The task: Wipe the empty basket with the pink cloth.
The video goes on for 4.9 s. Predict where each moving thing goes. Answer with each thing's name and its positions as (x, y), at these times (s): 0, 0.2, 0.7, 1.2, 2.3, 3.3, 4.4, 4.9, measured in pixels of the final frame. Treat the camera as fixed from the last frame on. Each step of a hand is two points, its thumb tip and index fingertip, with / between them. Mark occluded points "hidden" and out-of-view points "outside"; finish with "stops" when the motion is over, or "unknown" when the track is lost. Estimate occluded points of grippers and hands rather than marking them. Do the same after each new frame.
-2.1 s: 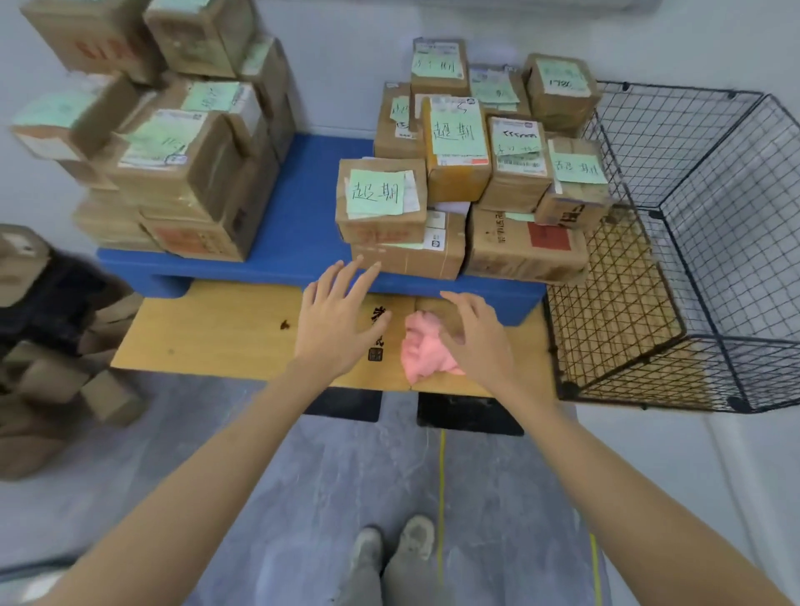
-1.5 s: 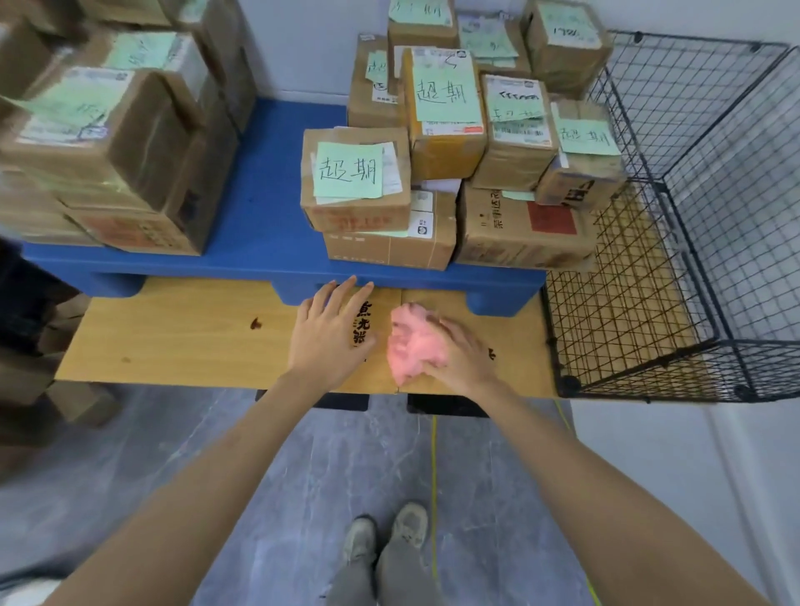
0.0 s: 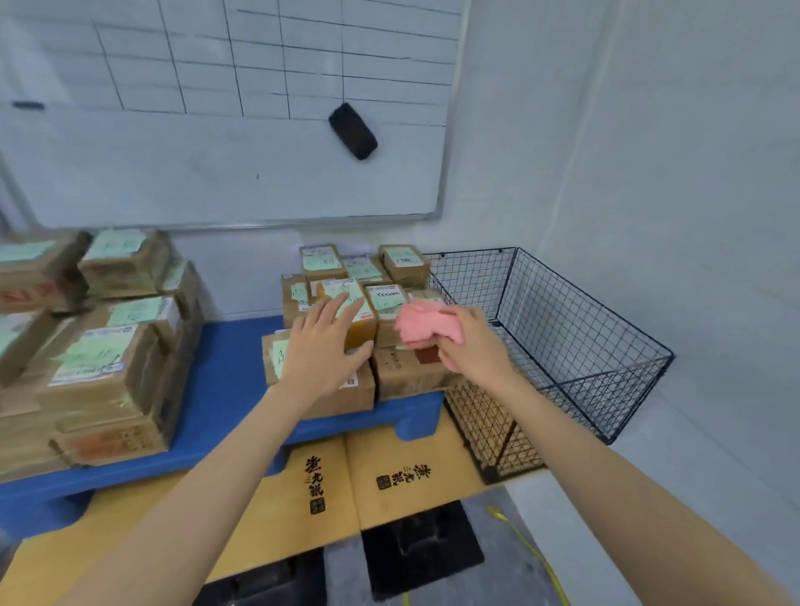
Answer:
pink cloth: (428, 324) (473, 310) (572, 320) (581, 366) (548, 386) (596, 371) (597, 372) (658, 354)
black wire basket: (538, 356) (538, 356) (538, 356) (538, 356) (538, 356) (523, 352) (515, 352) (516, 352)
left hand: (369, 338)/(359, 296) (403, 325)/(394, 283) (496, 349)/(470, 310) (515, 394)/(492, 357) (523, 408)/(518, 387) (524, 402)/(520, 385) (538, 394)/(538, 383) (528, 393)/(536, 385)
right hand: (436, 335)/(442, 308) (478, 316)/(483, 297) (567, 321)/(567, 305) (571, 354)/(561, 357) (538, 389)/(530, 380) (600, 370)/(597, 370) (586, 376)/(587, 366) (659, 357)/(655, 352)

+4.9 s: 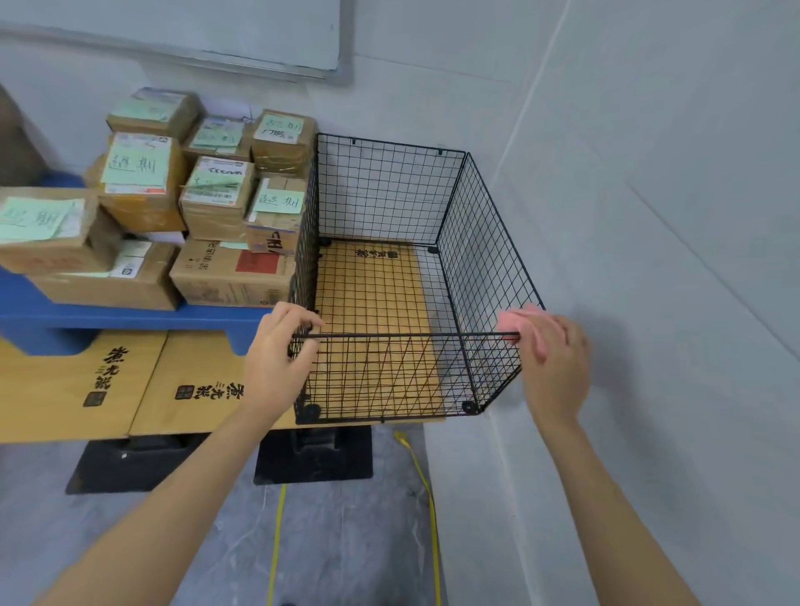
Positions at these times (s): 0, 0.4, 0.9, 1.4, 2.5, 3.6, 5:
pink cloth: (525, 326) (392, 332) (490, 325) (441, 328) (441, 327) (347, 320) (358, 368)
black wire basket: (406, 285) (406, 284) (406, 283) (401, 286) (409, 283) (409, 276) (408, 257)
left hand: (311, 335)/(322, 327) (311, 334)/(319, 330) (310, 336)/(322, 326) (307, 337)/(321, 329) (310, 337)/(322, 320) (302, 337)/(289, 303) (299, 320)/(292, 308)
right hand: (530, 329)/(533, 322) (377, 333)/(389, 315) (490, 334)/(486, 324) (446, 331)/(440, 320) (441, 336)/(432, 318) (316, 318)/(308, 320) (331, 371)/(322, 376)

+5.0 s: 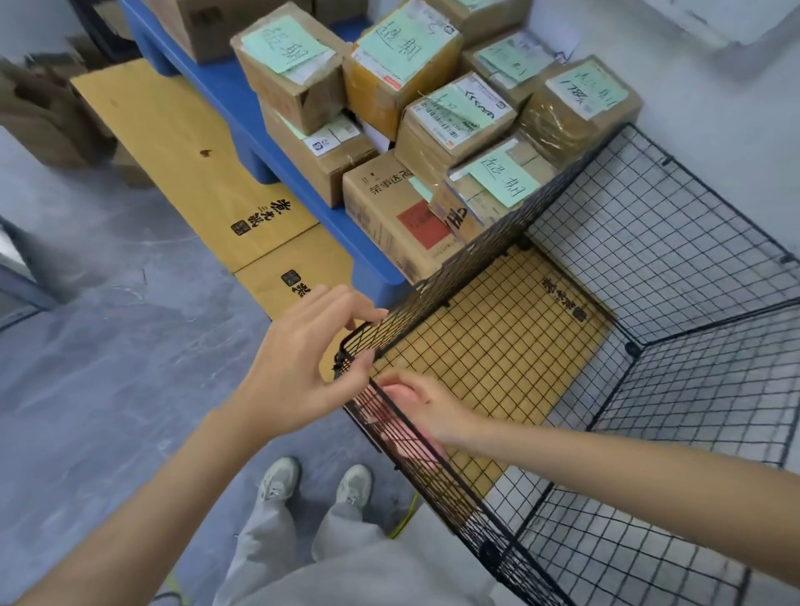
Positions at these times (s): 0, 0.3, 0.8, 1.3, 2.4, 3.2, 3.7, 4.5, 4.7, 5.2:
pink cloth: (406, 419) (385, 405) (407, 421) (378, 414) (420, 425) (453, 491) (409, 449) outside (576, 572) (539, 540)
black wire basket: (581, 369) (576, 355) (562, 342) (557, 336) (545, 338) (532, 330) (537, 331) (528, 348) (520, 350) (513, 357)
left hand: (371, 342)/(380, 318) (368, 342)/(376, 321) (399, 323)/(405, 303) (390, 331)/(398, 317) (417, 355)/(426, 354) (415, 357)/(424, 354) (413, 361)/(422, 354) (414, 358)/(422, 355) (411, 356)/(424, 354) (407, 353)/(427, 337)
right hand: (379, 396)/(371, 388) (363, 405)/(359, 392) (385, 410)/(381, 400) (360, 405)/(354, 398) (398, 412)/(401, 401) (434, 480)/(432, 477) (384, 430)/(376, 421) (551, 584)/(540, 578) (527, 542)/(512, 516) (509, 497)/(495, 489)

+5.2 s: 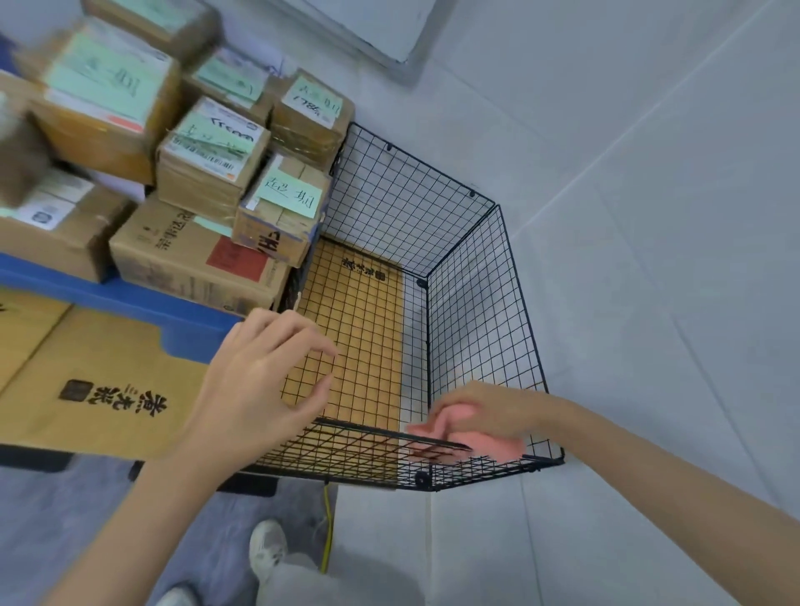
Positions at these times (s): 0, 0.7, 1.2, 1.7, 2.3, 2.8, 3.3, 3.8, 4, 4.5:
pink cloth: (465, 434) (325, 272) (313, 291) (314, 276) (306, 302) (319, 283) (333, 291) (337, 265) (334, 273) (345, 246)
black wire basket: (406, 331) (395, 341) (388, 343) (392, 344) (392, 344) (395, 342) (413, 302) (438, 279) (439, 277) (443, 293)
left hand: (331, 375)/(335, 354) (313, 376)/(267, 321) (299, 378)/(251, 316) (297, 380)/(252, 320) (303, 383)/(252, 324) (315, 391)/(260, 324) (351, 346)/(309, 260) (341, 291)/(328, 238) (325, 302)/(321, 250) (323, 322)/(334, 268)
right hand: (436, 424)/(423, 427) (311, 260)/(296, 238) (304, 269)/(289, 259) (314, 254)/(293, 250) (285, 295)/(285, 284) (309, 267)/(287, 256) (305, 272)/(286, 269) (314, 245)/(296, 242) (316, 257)/(300, 251) (343, 238)/(329, 231)

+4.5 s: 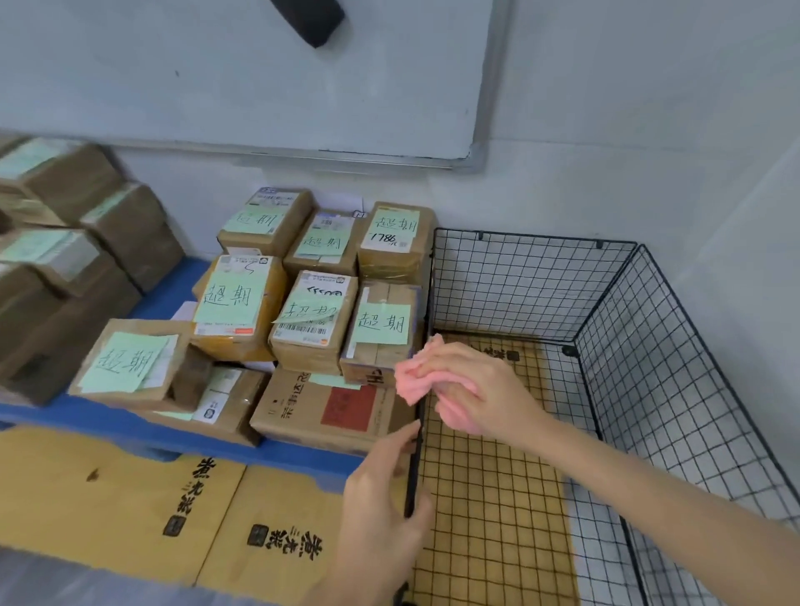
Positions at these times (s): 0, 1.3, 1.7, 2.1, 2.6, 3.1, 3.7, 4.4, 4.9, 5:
pink cloth: (435, 389) (462, 273) (456, 337) (460, 278) (457, 338) (458, 273) (445, 363) (454, 319) (456, 322) (456, 288)
black wire basket: (569, 431) (584, 400) (583, 392) (574, 382) (574, 384) (560, 388) (562, 417) (557, 422) stops
left hand: (423, 488)/(424, 423) (452, 486)/(447, 414) (455, 486)/(452, 415) (459, 486)/(448, 411) (441, 481)/(446, 409) (439, 479)/(438, 408) stops
right hand: (430, 381)/(415, 375) (456, 254)/(447, 256) (453, 315)/(446, 323) (452, 258)/(447, 264) (440, 326)/(439, 331) (443, 257)/(445, 260) (433, 353)/(431, 353) (443, 301)/(443, 305) (437, 307)/(440, 308) (440, 269)/(442, 273)

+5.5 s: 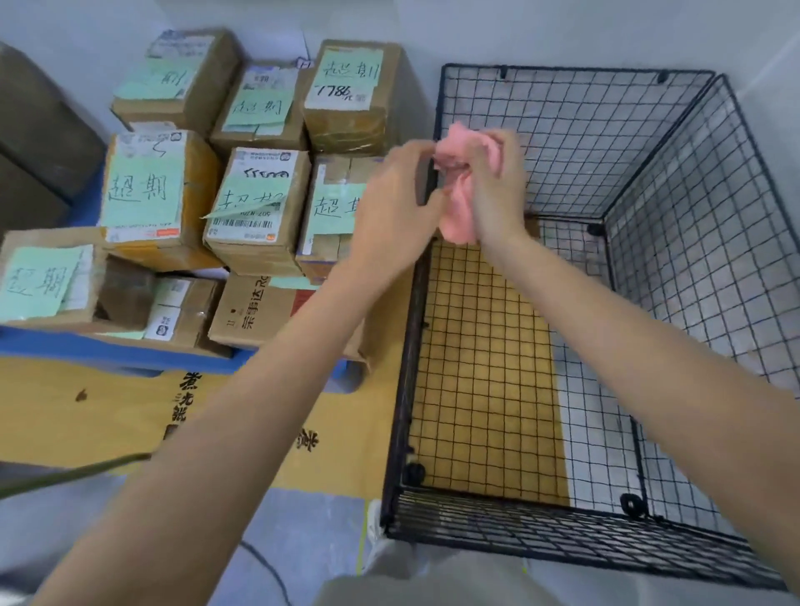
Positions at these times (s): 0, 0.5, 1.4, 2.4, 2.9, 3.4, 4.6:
pink cloth: (462, 179) (443, 230) (450, 102) (441, 178) (440, 234) (447, 150) (440, 259)
black wire basket: (575, 319) (565, 314) (550, 270) (537, 255) (537, 252) (565, 283) (580, 314)
left hand: (439, 191)/(435, 152) (447, 194)/(440, 148) (439, 196)/(442, 145) (436, 195)/(444, 142) (435, 194)/(442, 139) (440, 169)/(440, 143) (441, 234)/(429, 199)
right hand: (465, 143)/(467, 138) (448, 191)/(443, 200) (451, 80)/(453, 71) (444, 162)/(445, 144) (443, 212)/(439, 213) (450, 125)/(449, 120) (449, 228)/(439, 233)

